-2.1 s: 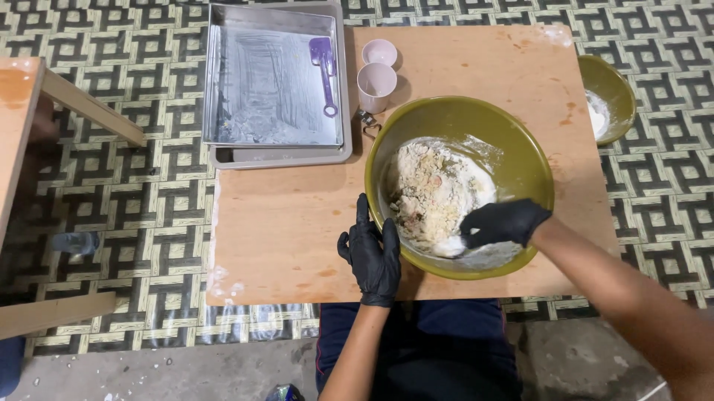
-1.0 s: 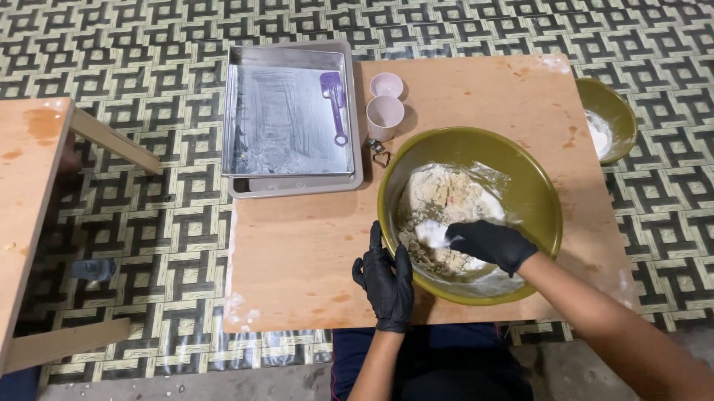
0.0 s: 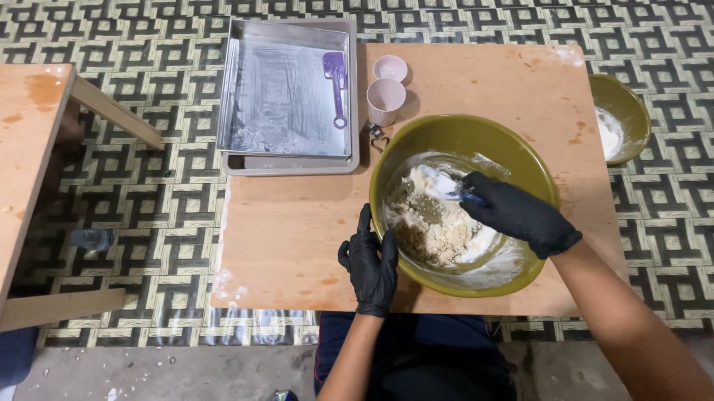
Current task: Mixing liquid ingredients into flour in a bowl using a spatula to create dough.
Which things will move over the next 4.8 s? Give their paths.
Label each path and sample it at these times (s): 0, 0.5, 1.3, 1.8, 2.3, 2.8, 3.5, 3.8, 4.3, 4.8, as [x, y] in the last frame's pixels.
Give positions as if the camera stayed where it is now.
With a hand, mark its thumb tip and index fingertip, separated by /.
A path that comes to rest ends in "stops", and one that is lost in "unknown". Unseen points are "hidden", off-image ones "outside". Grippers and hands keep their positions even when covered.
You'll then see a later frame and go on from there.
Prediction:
blue plastic spatula: [459, 195] [448, 194] [468, 171] [485, 214] [472, 199] [482, 166] [451, 203] [455, 222] [452, 218] [458, 161]
right hand: [462, 206]/[457, 187] [459, 215]/[456, 200] [485, 179]/[477, 172] [519, 200]/[487, 207] [478, 202]/[487, 198] [496, 164]/[496, 166] [456, 206]/[460, 194] [457, 227]/[462, 214] [453, 218]/[457, 202] [459, 153]/[475, 159]

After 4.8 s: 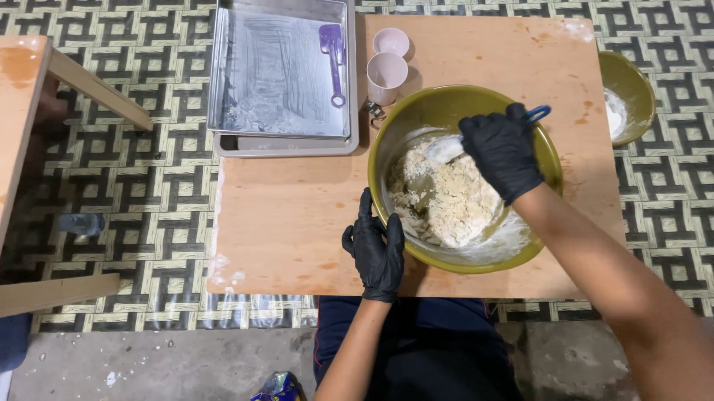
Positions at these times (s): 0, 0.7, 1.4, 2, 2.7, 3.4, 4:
blue plastic spatula: [461, 143] [498, 178] [430, 191] [435, 175] [450, 211] [458, 162] [458, 156]
right hand: [462, 133]/[478, 140] [505, 157]/[505, 162] [436, 191]/[427, 179] [439, 183]/[440, 164] [453, 214]/[452, 205] [465, 162]/[466, 157] [461, 157]/[465, 154]

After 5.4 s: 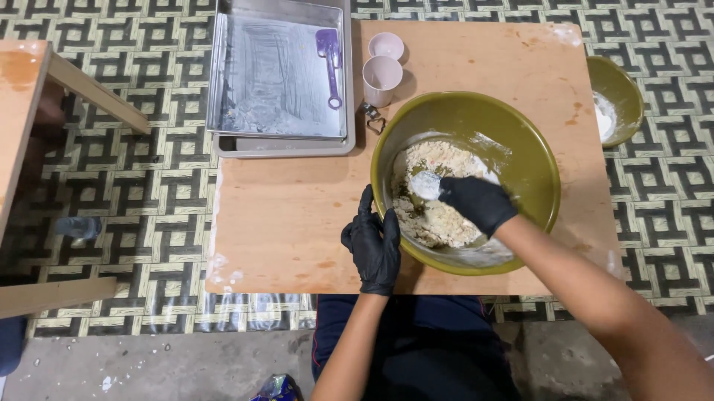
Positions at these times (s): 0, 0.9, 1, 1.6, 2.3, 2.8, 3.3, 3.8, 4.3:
blue plastic spatula: [436, 188] [462, 157] [441, 167] [417, 173] [405, 174] [408, 181] [410, 189] [430, 220] [457, 218]
right hand: [440, 197]/[440, 192] [458, 164]/[461, 156] [439, 174]/[442, 166] [419, 180]/[418, 178] [418, 176]/[414, 161] [416, 201]/[414, 199] [419, 203]/[419, 198] [435, 230]/[438, 227] [465, 219]/[464, 214]

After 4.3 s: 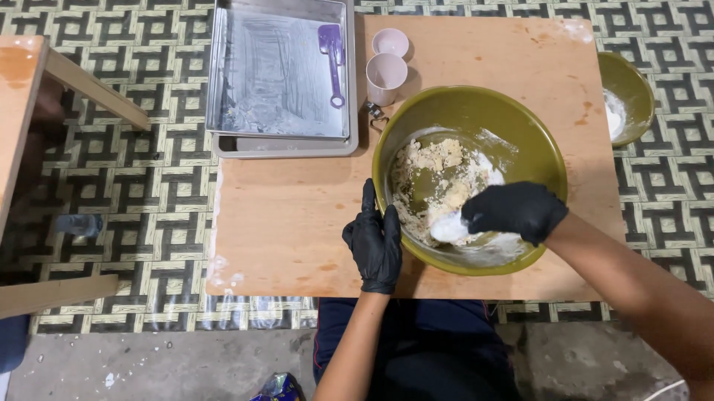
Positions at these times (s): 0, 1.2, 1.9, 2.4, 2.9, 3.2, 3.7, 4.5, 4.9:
blue plastic spatula: [460, 224] [433, 203] [435, 169] [433, 173] [480, 160] [421, 165] [477, 152] [500, 154] [510, 170]
right hand: [468, 225]/[467, 220] [440, 225]/[439, 206] [437, 188]/[442, 182] [435, 190]/[436, 182] [490, 168]/[488, 163] [434, 161]/[422, 157] [505, 162]/[486, 149] [505, 145]/[509, 145] [493, 166]/[498, 157]

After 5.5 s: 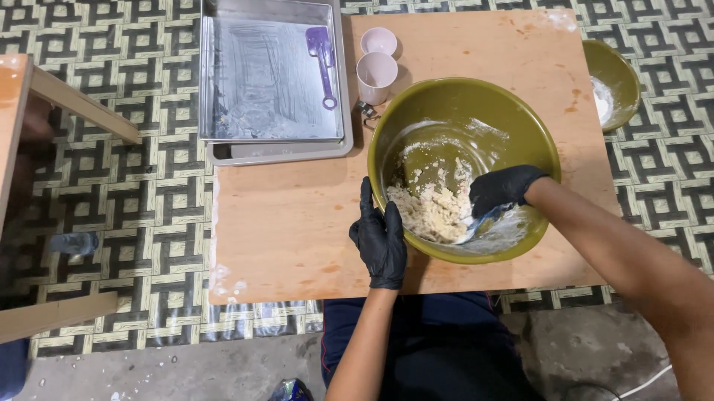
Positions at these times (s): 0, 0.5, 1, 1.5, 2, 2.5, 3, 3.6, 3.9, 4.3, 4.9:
blue plastic spatula: [477, 224] [422, 188] [432, 158] [452, 154] [436, 181] [437, 210] [429, 208] [437, 198] [437, 190] [459, 190] [440, 188]
right hand: [472, 215]/[472, 201] [427, 186]/[424, 186] [435, 169]/[432, 159] [461, 160]/[455, 150] [444, 184]/[437, 178] [447, 212]/[440, 206] [440, 216]/[431, 209] [448, 201]/[441, 192] [439, 200]/[436, 190] [467, 206]/[460, 189] [464, 194]/[458, 175]

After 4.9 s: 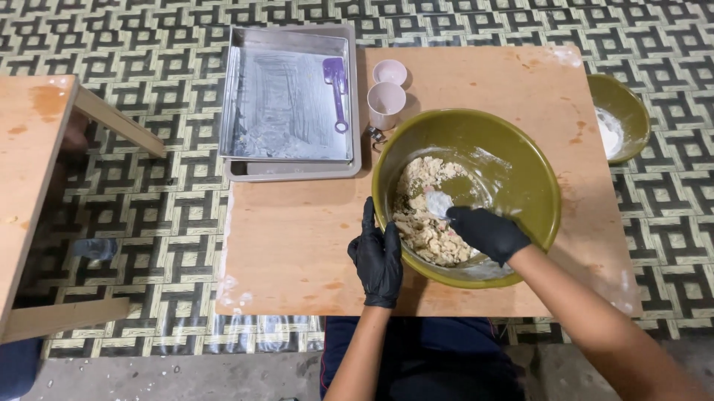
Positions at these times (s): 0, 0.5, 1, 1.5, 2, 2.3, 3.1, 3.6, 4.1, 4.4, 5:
blue plastic spatula: [446, 209] [469, 191] [484, 186] [465, 197] [465, 194] [473, 188] [520, 197] [516, 201] [517, 201] [519, 194] [523, 182]
tall pink cup: [386, 104] [386, 104] [386, 104] [386, 104] [386, 104] [386, 104] [386, 104] [382, 100] [373, 96] [367, 104] [415, 182]
left hand: [391, 228]/[368, 207] [393, 226]/[369, 205] [393, 226]/[369, 203] [393, 227]/[370, 204] [394, 228]/[370, 204] [378, 213]/[355, 197] [397, 118]/[351, 69] [394, 112]/[349, 70] [392, 113]/[341, 69] [384, 124]/[337, 71] [415, 207]/[427, 177]
right hand: [470, 217]/[464, 198] [479, 209]/[472, 194] [494, 185]/[481, 180] [469, 210]/[464, 198] [470, 208]/[467, 197] [477, 202]/[474, 188] [525, 210]/[512, 199] [520, 212]/[510, 204] [526, 214]/[518, 209] [523, 218]/[519, 198] [523, 192]/[526, 181]

